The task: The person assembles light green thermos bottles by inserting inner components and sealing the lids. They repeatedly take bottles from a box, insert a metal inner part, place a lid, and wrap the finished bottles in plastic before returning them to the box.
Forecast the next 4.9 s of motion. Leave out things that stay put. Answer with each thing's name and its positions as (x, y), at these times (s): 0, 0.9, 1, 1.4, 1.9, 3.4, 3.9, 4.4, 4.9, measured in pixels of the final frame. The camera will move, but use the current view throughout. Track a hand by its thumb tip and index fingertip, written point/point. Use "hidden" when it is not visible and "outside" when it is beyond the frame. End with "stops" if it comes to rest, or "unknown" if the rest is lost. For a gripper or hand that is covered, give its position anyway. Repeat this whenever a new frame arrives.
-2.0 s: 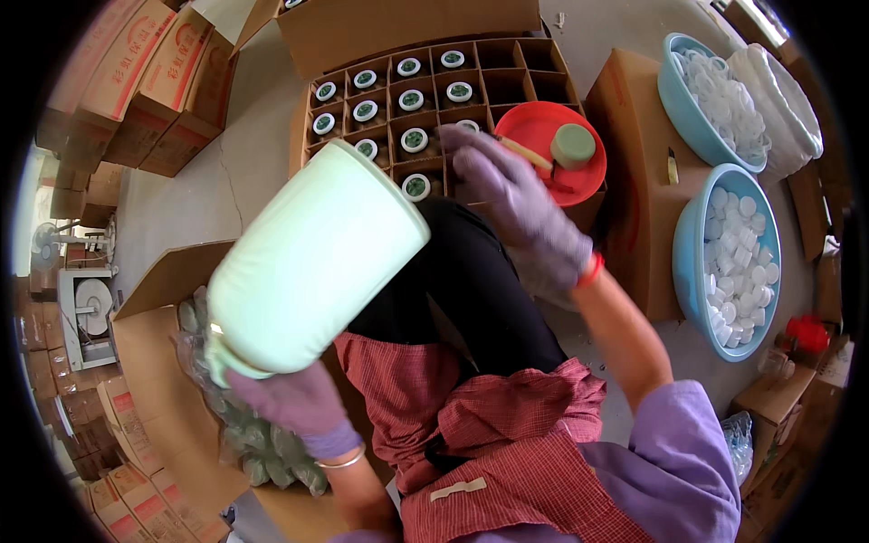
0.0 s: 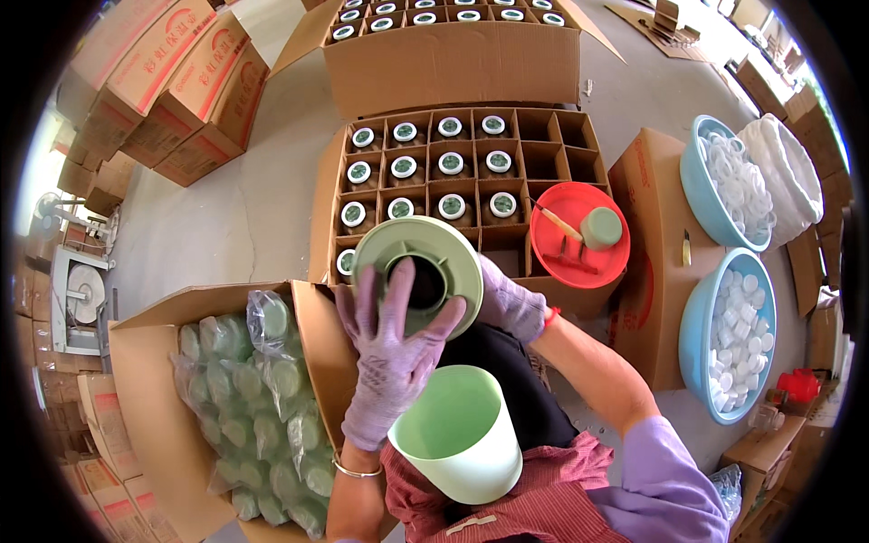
light green thermos body with handle: (458, 432) (458, 432) (458, 432) (458, 432) (441, 465) (465, 430) (465, 430) (474, 438) (500, 434)
round green thermos base with black center: (417, 278) (447, 248) (447, 248) (447, 248) (447, 248) (434, 241) (451, 344) (462, 417) (510, 412)
shiny silver thermos liner: (502, 208) (496, 197) (495, 185) (438, 265) (366, 435) (458, 421) (458, 421) hidden hidden
left hand: (437, 338)/(450, 295) (415, 284)/(417, 263) (399, 254)/(409, 240) (356, 238)/(417, 219) (372, 462)/(354, 401) (440, 365)/(439, 344) (459, 412)/(446, 332) (452, 436)/(459, 388) (432, 399)/(433, 368)
right hand: (422, 269)/(407, 247) (497, 203)/(495, 177) (502, 196)/(498, 162) (462, 359)/(470, 256) (530, 486)/(516, 457) (441, 253)/(420, 233) (455, 326)/(431, 321) (444, 381)/(425, 359) (513, 417)/(504, 360)

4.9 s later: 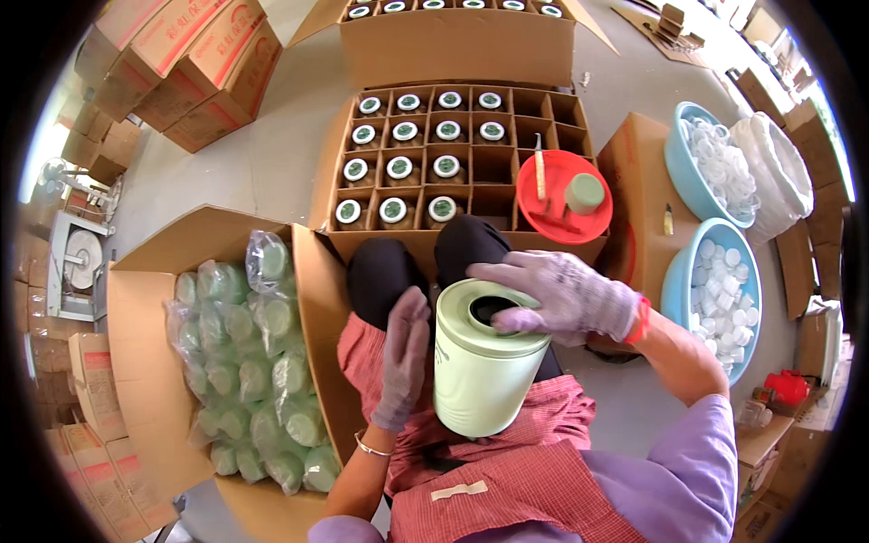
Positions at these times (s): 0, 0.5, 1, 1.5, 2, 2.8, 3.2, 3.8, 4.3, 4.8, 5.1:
light green thermos body with handle: (483, 367) (510, 388) (497, 341) (498, 321) (495, 326) (385, 324) (383, 323) (437, 350) (393, 338) (388, 273) (396, 275)
round green thermos base with black center: (492, 316) (573, 360) (602, 326) (588, 324) (594, 305) (435, 297) (432, 310) (454, 293) (362, 264) hidden hidden
red two-pronged wrench: (554, 220) (554, 220) (554, 220) (554, 220) (554, 220) (551, 221) (518, 315) (537, 196) (575, 225) stops
white thermos stopper: hidden hidden hidden hidden hidden hidden hidden hidden hidden (688, 244) (542, 288)
left hand: (418, 322)/(421, 294) (485, 362)/(501, 356) (454, 305)/(459, 295) (489, 330)/(506, 311) (455, 300)/(465, 290) (318, 300)/(318, 287) (338, 305)/(336, 280) (396, 373)/(388, 340) (357, 353)/(369, 336) (374, 327)/(387, 299) (390, 332)/(404, 325)
right hand: (494, 325)/(487, 280) (575, 387)/(529, 328) (591, 343)/(560, 281) (574, 256)/(542, 252) (585, 311)/(563, 242) (543, 216)/(540, 217) (502, 320)/(491, 301) (518, 211)/(525, 211) (697, 208)/(702, 202) (674, 251)/(702, 236) (514, 321)/(535, 248)

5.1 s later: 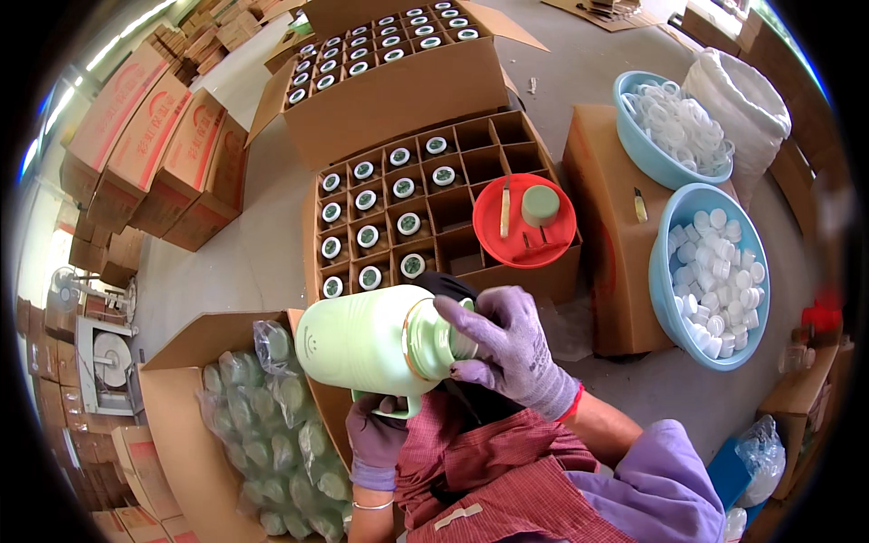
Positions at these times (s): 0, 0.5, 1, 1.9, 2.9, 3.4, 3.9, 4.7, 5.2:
light green thermos body with handle: (373, 341) (370, 339) (350, 323) (339, 341) (342, 331) (412, 388) (436, 419) (446, 424) (446, 424)
white thermos stopper: (463, 339) (464, 311) (443, 294) hidden hidden hidden hidden hidden hidden
light green cup lid: (539, 205) (539, 205) (535, 201) (381, 327) (415, 308) (420, 281) (412, 353) (414, 361) (414, 361)
clear plastic bag: hidden hidden hidden (226, 374) (226, 374) (226, 374) (221, 376) (213, 329) (310, 282)
left hand: (371, 393)/(380, 386) (378, 394)/(387, 384) (351, 377)/(361, 365) (352, 402)/(355, 395) (352, 395)/(354, 387) (343, 393)/(339, 351) (258, 373)/(249, 363) (123, 357)/(125, 322) (344, 289)/(325, 274)
right hand: (446, 373)/(444, 306) (448, 302)/(433, 277) (532, 213)/(529, 180) (398, 370)/(372, 364) (415, 360)/(390, 285) (404, 265)/(387, 272) (380, 347)/(376, 333) (328, 361)/(270, 291) (331, 245)/(334, 236)

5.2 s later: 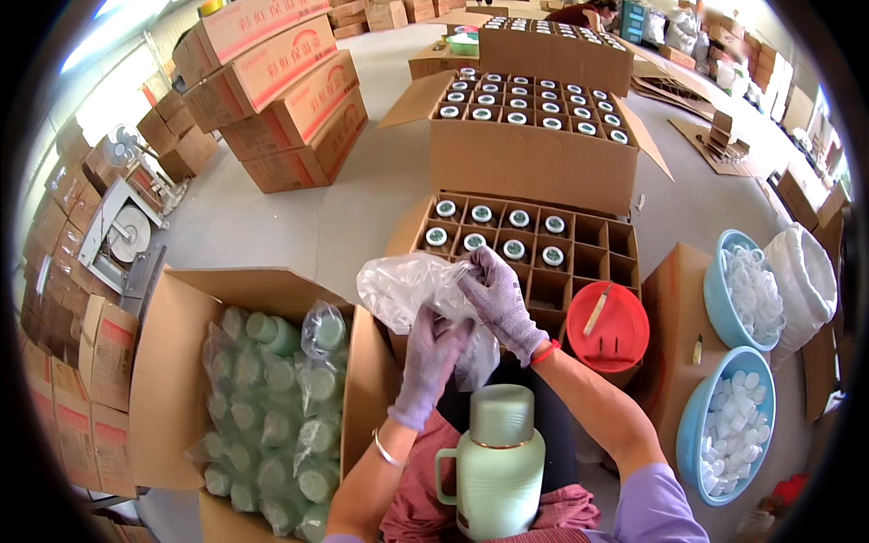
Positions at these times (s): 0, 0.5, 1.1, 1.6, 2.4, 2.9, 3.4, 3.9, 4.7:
light green thermos body with handle: (500, 479) (500, 479) (500, 479) (500, 479) (257, 384) (287, 345) (283, 339) stops
light green cup lid: (501, 414) (501, 414) (501, 414) (501, 414) (213, 422) (282, 331) stops
clear plastic bag: (428, 301) (470, 324) (479, 370) (496, 450) (257, 392) (282, 340) stops
light green thermos body with handle: (280, 337) (280, 337) (280, 337) (280, 337) (280, 337) (280, 337) (280, 337) (276, 353) (230, 336)
light green cup lid: (261, 327) (261, 327) (261, 327) (261, 327) (261, 327) (261, 327) (261, 327) (266, 343) (185, 308)
left hand: (457, 324)/(439, 300) (437, 314)/(450, 309) (418, 463)/(435, 455) (397, 482)/(409, 462) (282, 425)/(289, 416) (322, 356)/(321, 351) (245, 341)/(246, 343) (266, 368)/(263, 368) (193, 344)/(188, 329)
right hand: (458, 276)/(462, 268) (497, 332)/(482, 284) (548, 433)/(554, 410) (534, 529)/(532, 525) (349, 399)/(333, 383) (357, 383)/(345, 368) (350, 372)/(333, 339) (348, 374)/(328, 341) (322, 354)/(318, 302)

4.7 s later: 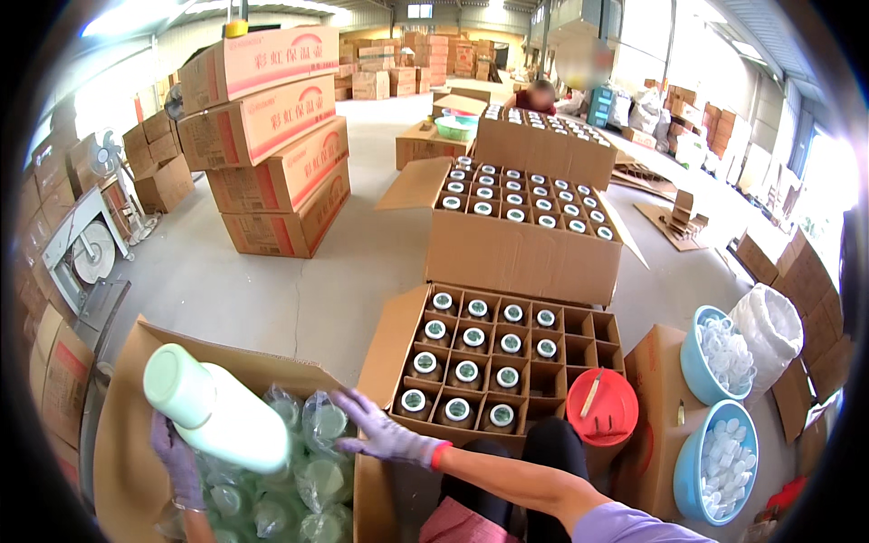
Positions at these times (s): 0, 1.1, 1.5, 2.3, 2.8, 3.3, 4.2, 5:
light green thermos body with handle: (234, 424) outside (537, 532) (561, 518) (520, 447) (493, 457) (506, 469) (511, 463)
light green cup lid: (178, 383) (587, 481) (620, 390) (621, 400) stops
wooden-handled trimming knife: (591, 395) (591, 395) (591, 395) (594, 364) (580, 468) (554, 480) (560, 539) (580, 465)
left hand: (182, 423)/(175, 403) (552, 513)/(519, 470) (536, 496)/(509, 478) (546, 516)/(517, 477) (524, 486)/(539, 442) (526, 495)/(539, 466) (531, 506)/(506, 485) (492, 487)/(447, 463)
right hand: (338, 449)/(332, 394) (565, 489)/(550, 453) (597, 400)/(614, 386) (593, 376)/(593, 363) (596, 478)/(585, 460) (576, 495)/(560, 475) (541, 530)/outside (582, 465)/(570, 468)

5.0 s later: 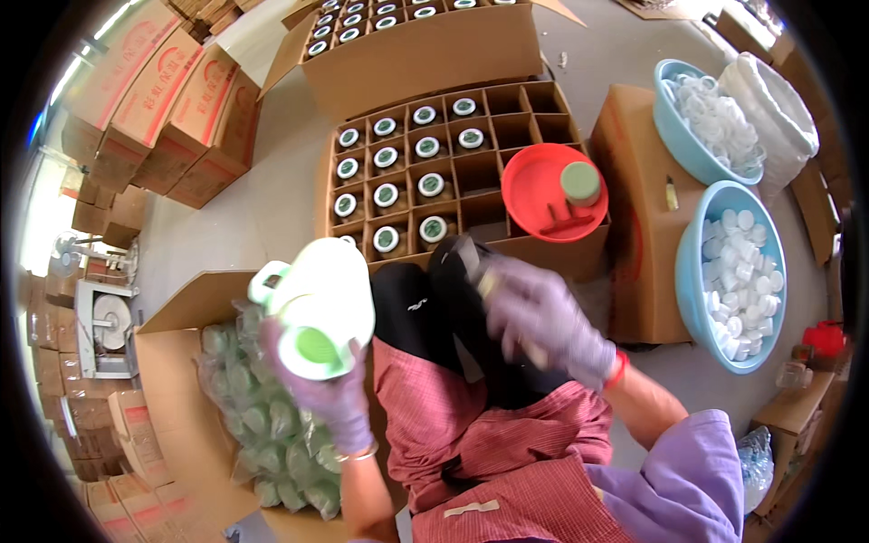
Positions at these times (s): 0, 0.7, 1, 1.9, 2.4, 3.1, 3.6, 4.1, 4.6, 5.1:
light green thermos body with handle: (323, 305) (454, 396) (441, 393) (441, 393) (441, 389) (447, 394) (460, 361) (457, 362) (457, 362) (432, 388)
wooden-handled trimming knife: (489, 285) (527, 192) (527, 192) (527, 192) (527, 192) hidden hidden hidden hidden hidden
round green thermos base with black center: hidden (433, 342) (431, 340) (347, 254) (441, 242) (542, 186) stops
shiny silver thermos liner: (470, 138) (470, 138) (470, 138) (470, 138) (470, 138) (470, 138) (479, 146) (389, 133) (349, 231) (349, 381)
left hand: (352, 332)/(278, 317) (372, 330)/(397, 311) (333, 338)/(361, 322) (318, 285)/(359, 257) (413, 329)/(427, 295) (412, 342)/(416, 305) (433, 329)/(441, 289) (356, 199)/(391, 187) (302, 249)/(345, 218) (362, 398)/(358, 342)
right hand: (492, 285)/(486, 288) (415, 380)/(415, 362) (487, 311)/(479, 295) (390, 287)/(348, 249) (452, 212)/(444, 209) (452, 188)/(451, 173) (481, 152)/(475, 140) (446, 133)/(435, 88) (416, 261)/(401, 208) (509, 399)/(496, 375)

